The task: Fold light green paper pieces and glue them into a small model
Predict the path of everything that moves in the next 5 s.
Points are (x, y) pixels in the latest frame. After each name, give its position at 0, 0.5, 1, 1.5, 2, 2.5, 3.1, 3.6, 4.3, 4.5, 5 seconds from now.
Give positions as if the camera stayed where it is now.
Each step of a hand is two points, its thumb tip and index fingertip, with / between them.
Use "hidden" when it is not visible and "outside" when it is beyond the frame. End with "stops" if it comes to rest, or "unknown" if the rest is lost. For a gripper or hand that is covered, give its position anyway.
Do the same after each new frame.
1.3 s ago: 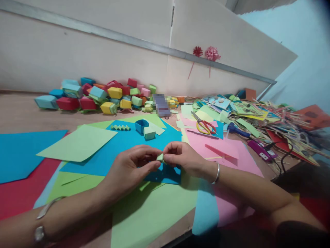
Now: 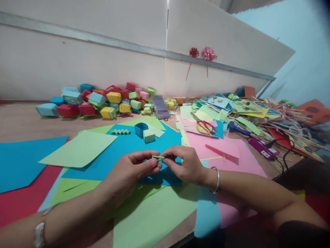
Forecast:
light green folded paper strip: (158, 158) (157, 163) (157, 158) (155, 154) (150, 147) (146, 142) (144, 141) (144, 141) (145, 144) stops
scissors with red and yellow handles: (202, 125) (202, 125) (202, 125) (199, 124) (212, 112) (181, 148) (177, 152) (176, 154) (175, 158) (175, 159) (188, 131)
left hand: (162, 159)/(158, 154) (165, 167)/(159, 162) (160, 160)/(153, 161) (160, 154)/(152, 155) (148, 147)/(146, 148) (146, 142)/(142, 143) (146, 141)/(141, 140) (147, 143)/(141, 140) (145, 145)/(141, 142) (145, 145)/(142, 141) (151, 145)/(143, 146)
right hand: (162, 160)/(160, 161) (162, 162)/(159, 164) (182, 136)/(181, 135) (204, 129)/(205, 124) (198, 122)/(195, 108) (175, 159)/(175, 149) (172, 164)/(170, 150) (171, 164)/(173, 159) (167, 171)/(174, 161) (166, 170)/(174, 158) (181, 136)/(186, 131)

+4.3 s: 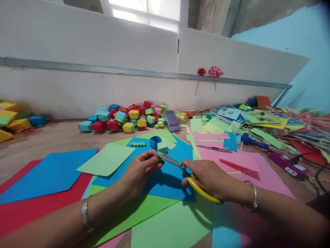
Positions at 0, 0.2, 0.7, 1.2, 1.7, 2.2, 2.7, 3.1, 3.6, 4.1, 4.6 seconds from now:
light green folded paper strip: (159, 156) (159, 155) (161, 156) (169, 170) (171, 176) (173, 169) (170, 170) (173, 177) (175, 177) (174, 171) (170, 165)
scissors with red and yellow handles: (188, 172) (187, 172) (199, 144) (213, 142) (213, 142) (213, 142) (213, 142) (213, 142) (213, 142) (213, 139) (212, 131)
slim metal blade tool: (213, 148) (213, 148) (213, 148) (213, 148) (213, 148) (213, 148) (213, 148) (213, 148) (213, 148) (213, 148) (205, 141)
left hand: (160, 157)/(157, 154) (159, 157)/(157, 153) (165, 157)/(159, 158) (167, 170)/(166, 164) (167, 175)/(170, 167) (174, 169)/(172, 165) (172, 170)/(167, 174) (172, 179)/(167, 182) (174, 183)/(173, 185) (177, 172)/(169, 176) (174, 167)/(165, 172)
right hand: (180, 184)/(186, 174) (179, 183)/(186, 171) (193, 149)/(197, 143) (192, 151)/(190, 149) (177, 178)/(174, 180) (181, 171)/(177, 173) (177, 171)/(171, 170) (173, 177)/(169, 175) (181, 168)/(178, 161) (216, 141)/(217, 136) (215, 147)/(212, 150)

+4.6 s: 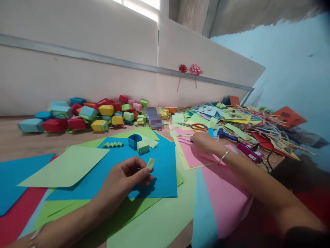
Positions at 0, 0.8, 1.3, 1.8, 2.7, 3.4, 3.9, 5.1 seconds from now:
light green folded paper strip: (151, 164) (146, 163) (147, 164) (148, 165) (148, 163) (154, 175) (158, 180) (146, 162)
slim metal blade tool: (187, 136) (157, 164) (159, 165) (160, 166) (161, 160) hidden hidden (165, 159)
left hand: (155, 165)/(146, 171) (150, 162)/(143, 167) (153, 165)/(147, 166) (155, 165)/(150, 167) (148, 164)/(149, 165) (158, 175)/(157, 185) (158, 187)/(162, 186) (151, 164)/(144, 162)
right hand: (196, 142)/(193, 145) (155, 168)/(158, 174) (158, 172)/(149, 164) (158, 174)/(149, 162) (155, 165)/(148, 158) (156, 175)/(156, 179) (162, 181)/(161, 183) (161, 163)/(159, 159)

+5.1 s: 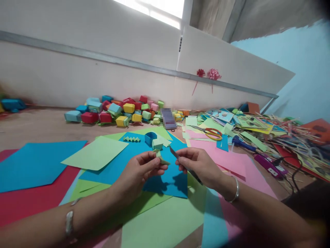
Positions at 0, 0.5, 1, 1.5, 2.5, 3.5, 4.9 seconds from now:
light green folded paper strip: (162, 159) (167, 169) (171, 166) (168, 159) (167, 164) (168, 168) (166, 158)
slim metal blade tool: (179, 159) (180, 164) (179, 157) (173, 164) (174, 164) (167, 168) (205, 139)
left hand: (168, 162)/(160, 158) (170, 170)/(167, 161) (169, 170)/(166, 176) (165, 163)/(164, 165) (167, 168)/(166, 168) (167, 170)/(167, 172) (162, 161)/(163, 163)
right hand: (175, 162)/(173, 158) (175, 172)/(182, 175) (175, 163)/(174, 165) (173, 163)/(165, 157) (174, 168)/(162, 162) (171, 169)/(165, 168) (170, 159)/(169, 156)

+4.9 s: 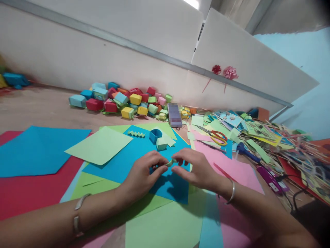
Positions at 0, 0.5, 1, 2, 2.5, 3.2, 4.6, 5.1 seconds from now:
light green folded paper strip: (171, 163) (167, 165) (168, 169) (166, 164) (161, 168) (165, 153) hidden (169, 160)
blue hot glue gun: (247, 152) (247, 152) (247, 152) (247, 152) (247, 152) (247, 152) (242, 149) (245, 131)
folded pink paper sheet: (232, 171) (232, 171) (232, 171) (232, 171) (232, 171) (232, 171) (232, 171) (225, 221)
left hand: (167, 166)/(168, 168) (162, 162)/(164, 165) (166, 169)/(167, 166) (165, 165)/(166, 162) (160, 168)/(161, 155) (172, 160)/(163, 162) unknown
right hand: (176, 165)/(174, 161) (174, 161)/(169, 164) (172, 164)/(172, 166) (166, 166)/(166, 166) (163, 172)/(165, 168) (170, 157)/(169, 154) (242, 152)/(247, 148) (239, 137)/(236, 134)

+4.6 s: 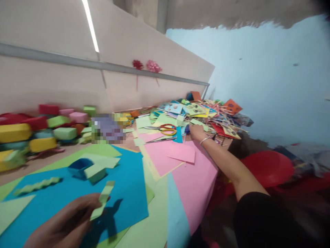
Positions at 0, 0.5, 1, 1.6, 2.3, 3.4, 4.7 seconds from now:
light green folded paper strip: hidden (103, 190) (102, 192) (100, 192) (105, 194) (108, 196) (110, 194)
blue hot glue gun: (189, 130) (179, 117) (197, 89) (145, 179) (141, 189) (145, 192) (128, 165)
folded pink paper sheet: (182, 152) (183, 200) (138, 200) stops
right hand: (190, 132)/(192, 128) (177, 124)/(174, 122) (192, 100)/(193, 98) (144, 196)/(150, 188) (144, 206)/(149, 193) (145, 207)/(154, 195) (115, 204)/(121, 178)

